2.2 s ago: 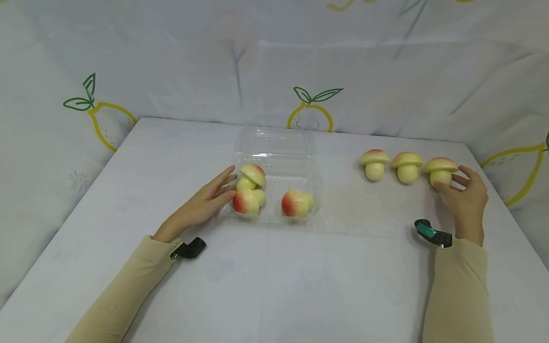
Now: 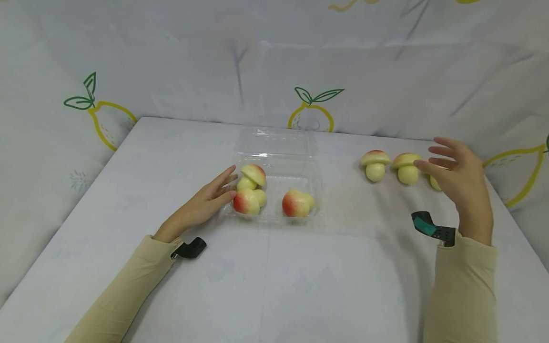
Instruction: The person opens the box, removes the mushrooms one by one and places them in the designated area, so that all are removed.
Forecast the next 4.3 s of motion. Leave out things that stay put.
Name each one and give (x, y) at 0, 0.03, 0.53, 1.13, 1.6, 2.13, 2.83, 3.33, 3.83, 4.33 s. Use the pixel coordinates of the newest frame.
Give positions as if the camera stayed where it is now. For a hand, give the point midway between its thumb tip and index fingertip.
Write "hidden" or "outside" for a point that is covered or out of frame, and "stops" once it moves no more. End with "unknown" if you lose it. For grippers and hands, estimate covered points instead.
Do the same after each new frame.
right hand: (431, 148) (430, 148) (407, 149) (361, 163) (338, 174) (321, 187) (307, 197) (300, 202) (297, 202) (300, 195)

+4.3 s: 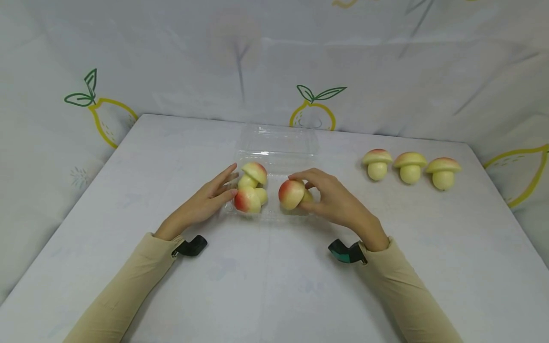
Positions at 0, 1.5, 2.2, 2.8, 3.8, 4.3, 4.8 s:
yellow toy mushroom with red cap: (293, 194) (326, 174) (353, 178) (372, 180) (380, 194) stops
right hand: (301, 193) (335, 176) (359, 177) (379, 179) (387, 186) (385, 187) (389, 184)

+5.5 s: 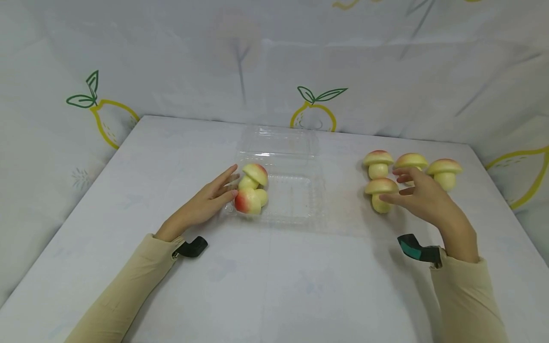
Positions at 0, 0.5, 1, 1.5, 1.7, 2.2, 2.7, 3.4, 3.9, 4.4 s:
right hand: (394, 184) (396, 182) (389, 183) (368, 183) (359, 185) (344, 188) (325, 192) (296, 197) (284, 197) (273, 197)

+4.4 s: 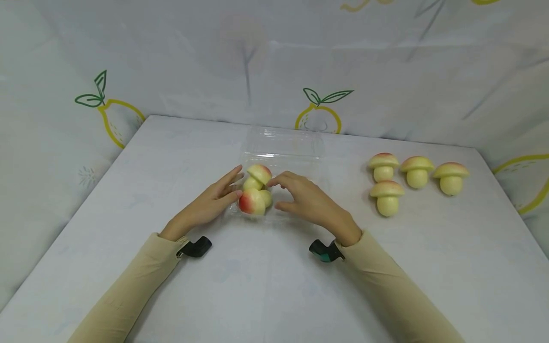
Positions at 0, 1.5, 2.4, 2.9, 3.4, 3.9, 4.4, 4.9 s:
yellow toy mushroom with red cap: (255, 202) (256, 204) (265, 197) (283, 189) (297, 188) (318, 183) (335, 178) (358, 171)
right hand: (278, 198) (262, 205) (270, 196) (288, 189) (305, 187) (327, 182) (343, 178) (366, 172)

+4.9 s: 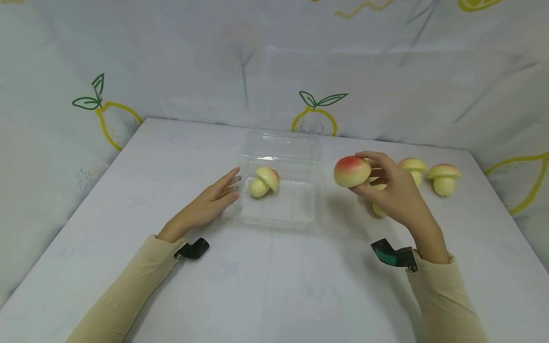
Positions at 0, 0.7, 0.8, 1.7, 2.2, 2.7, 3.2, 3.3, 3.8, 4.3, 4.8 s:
yellow toy mushroom with red cap: (353, 172) (400, 169) (408, 169) (429, 183) (423, 196) (421, 200) stops
right hand: (361, 173) (406, 167) (413, 167) (433, 179) (432, 192) (433, 195) (434, 193) (434, 193) (436, 192) (440, 191) (433, 183)

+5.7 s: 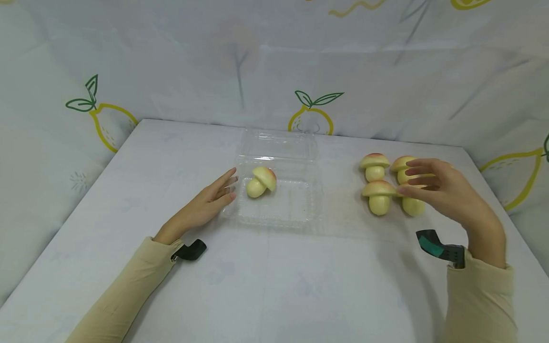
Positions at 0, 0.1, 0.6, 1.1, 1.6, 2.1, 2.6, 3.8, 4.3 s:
right hand: (412, 180) (409, 179) (394, 177) (364, 178) (338, 178) (320, 180) (305, 183) (278, 184) (272, 184)

